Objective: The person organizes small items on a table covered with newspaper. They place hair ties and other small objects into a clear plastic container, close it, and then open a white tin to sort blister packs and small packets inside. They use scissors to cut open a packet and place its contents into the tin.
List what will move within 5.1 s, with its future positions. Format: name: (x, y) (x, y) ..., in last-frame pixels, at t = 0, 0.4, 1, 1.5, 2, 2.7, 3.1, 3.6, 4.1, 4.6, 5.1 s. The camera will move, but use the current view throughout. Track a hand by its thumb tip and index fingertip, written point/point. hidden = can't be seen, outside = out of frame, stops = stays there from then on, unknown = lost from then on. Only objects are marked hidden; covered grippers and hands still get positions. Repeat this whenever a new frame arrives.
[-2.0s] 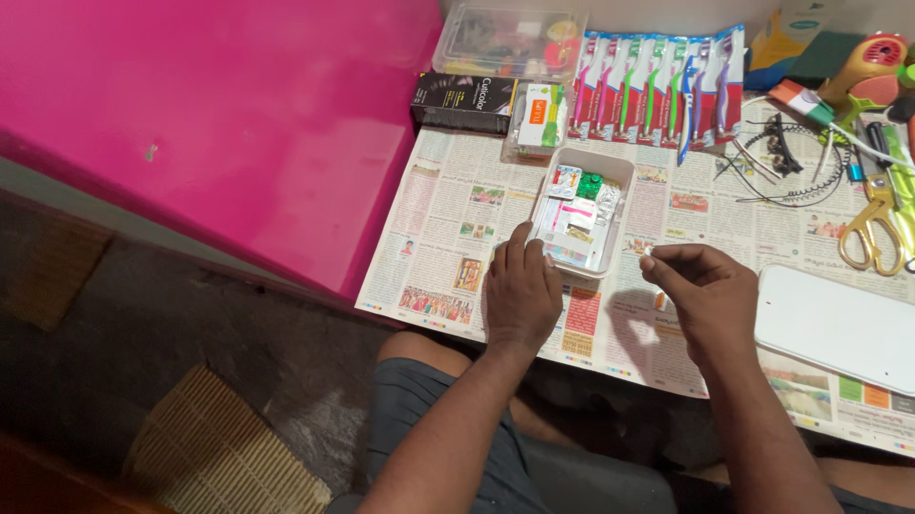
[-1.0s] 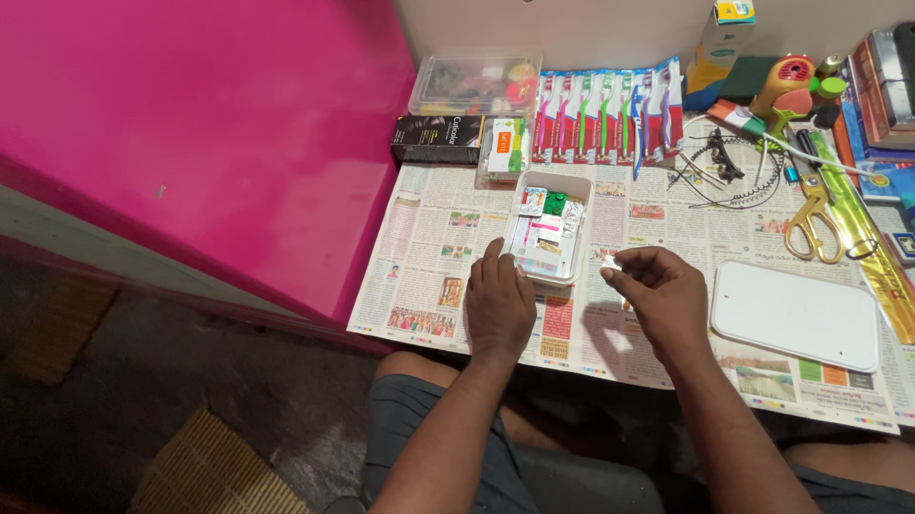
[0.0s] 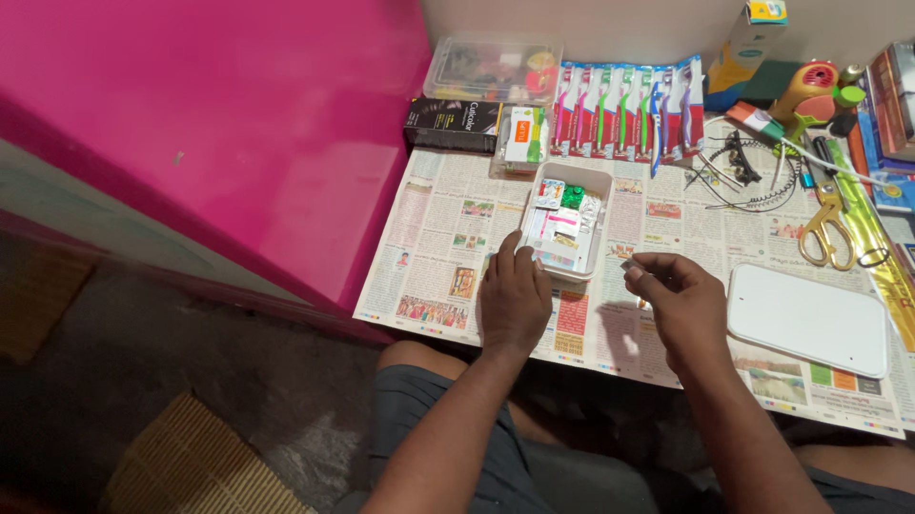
small silver blister piece: (628, 266) (604, 247) hidden hidden hidden hidden hidden hidden hidden hidden hidden
green and white blister piece: hidden hidden (703, 286) (703, 286) (699, 283) (592, 240) stops
narrow silver pill strip: hidden hidden hidden hidden (687, 262) (687, 262) (687, 262) (683, 262) (669, 250) stops
right hand: (632, 274)/(633, 263) (609, 254)/(617, 248) (683, 217)/(691, 213) (715, 303)/(731, 286) (689, 297)/(711, 278) (591, 258)/(603, 230) (684, 251)/(689, 237) (678, 269)/(686, 265) (657, 255)/(658, 242) (660, 250)/(664, 238) (672, 257)/(668, 248)

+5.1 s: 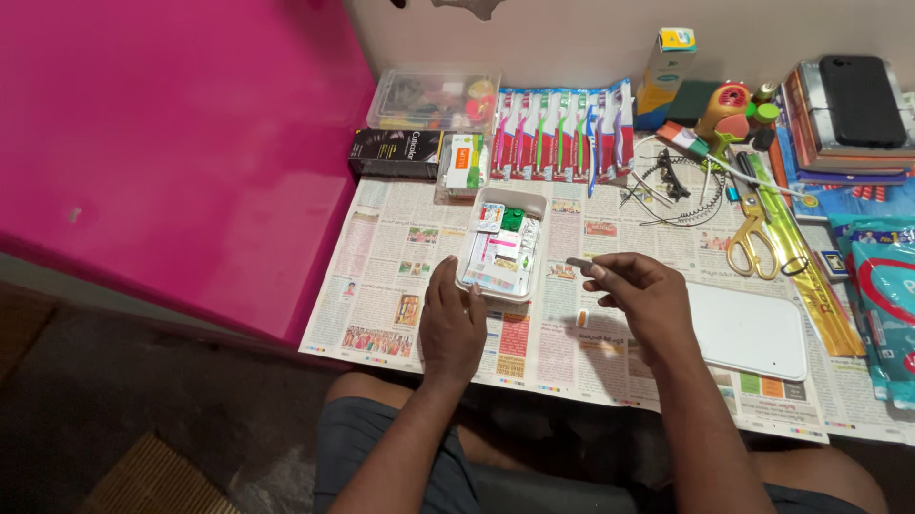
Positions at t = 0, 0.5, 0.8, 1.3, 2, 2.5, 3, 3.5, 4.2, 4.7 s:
gold-handled scissors: (751, 224) (751, 224) (751, 224) (751, 224) (758, 212) (774, 224) (715, 299) (620, 338) (611, 337) (592, 332)
narrow silver pill strip: (580, 264) (577, 297) (562, 312) (549, 317) (546, 299) (541, 295) (548, 313) (555, 299) (559, 286) (553, 299)
left hand: (474, 287)/(451, 259) (484, 300)/(465, 271) (537, 297)/(530, 272) (545, 305)/(548, 295) (530, 304)/(535, 294) (535, 298)/(539, 285) (544, 309)/(549, 298) (548, 295)/(550, 285) (555, 291)/(558, 271) (565, 296)/(565, 275)
right hand: (595, 270)/(592, 261) (589, 301)/(584, 289) (586, 296)/(586, 282) (650, 249)/(641, 246) (747, 261)/(763, 259) (777, 233)/(770, 244) (720, 317)/(679, 361) (615, 402)/(632, 424) (619, 404)/(620, 420) (618, 393)/(609, 421)

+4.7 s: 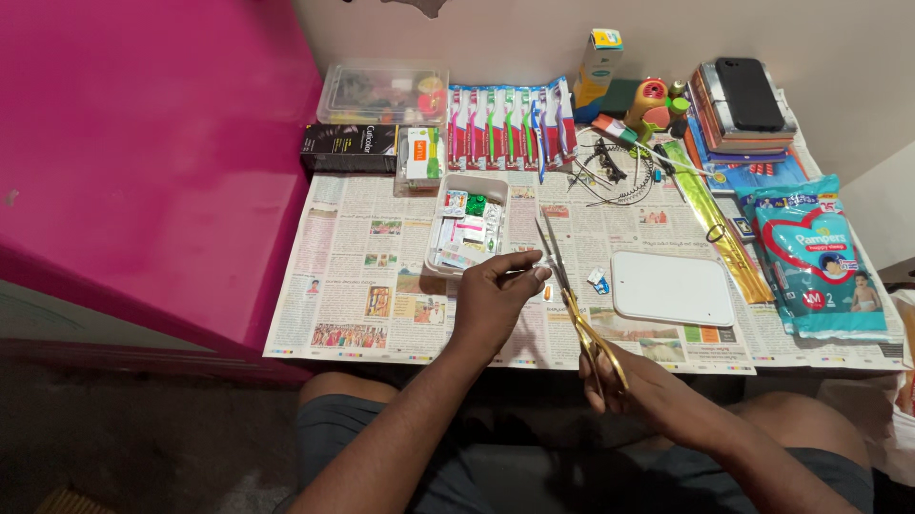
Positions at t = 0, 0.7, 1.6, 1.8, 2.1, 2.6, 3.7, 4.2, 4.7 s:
gold-handled scissors: (572, 304) (567, 303) (563, 299) (564, 299) (563, 300) (629, 279) (669, 236) stops
narrow silver pill strip: (543, 271) (547, 264) (542, 265) (543, 265) (539, 267) (519, 255) hidden hidden hidden
tiny silver blister piece: hidden hidden hidden hidden hidden (545, 236) (536, 240) (498, 222) hidden
left hand: (544, 274)/(540, 257) (544, 274)/(542, 259) (540, 273)/(537, 260) (541, 274)/(538, 260) (539, 275)/(537, 260) (521, 266)/(513, 252) (481, 270)/(468, 266) (492, 279)/(466, 270) (493, 277)/(465, 271)
right hand: (599, 357)/(590, 386) (596, 364)/(584, 380) (591, 363)/(581, 378) (591, 364)/(583, 380) (584, 363)/(593, 386) (637, 312)/(643, 326) (554, 252)/(550, 237) (518, 231)/(521, 226) (495, 242)/(501, 236)

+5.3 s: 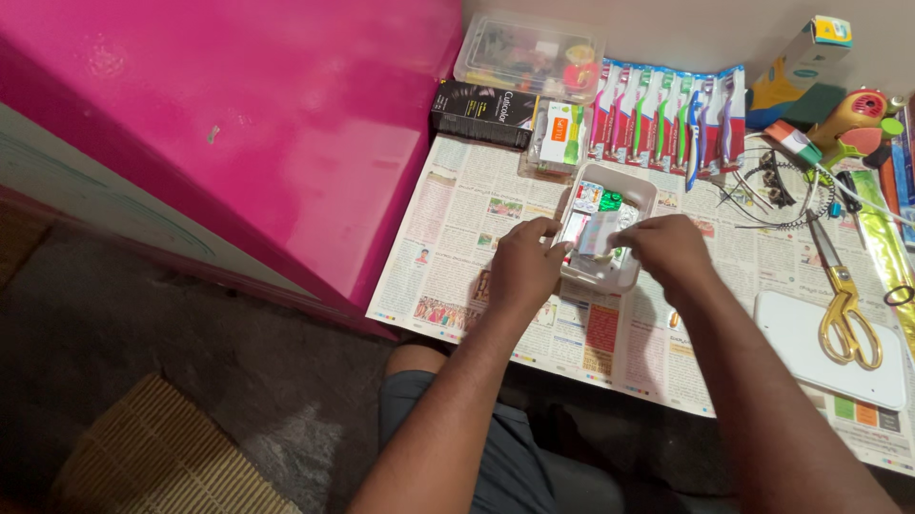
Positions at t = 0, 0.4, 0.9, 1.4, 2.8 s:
orange capsule in blister: (673, 318) (673, 318) (673, 318) (663, 316) (623, 274)
flat white blister pack: (598, 236) (581, 247) hidden hidden hidden
left hand: (565, 244)/(555, 230) (566, 250)/(563, 226) (605, 275)/(581, 274) (584, 267)/(579, 268) (587, 272)/(576, 269)
right hand: (615, 237)/(616, 239) (604, 243)/(619, 249) (705, 320)/(716, 314) (658, 319)/(668, 303) (637, 276)/(631, 263)

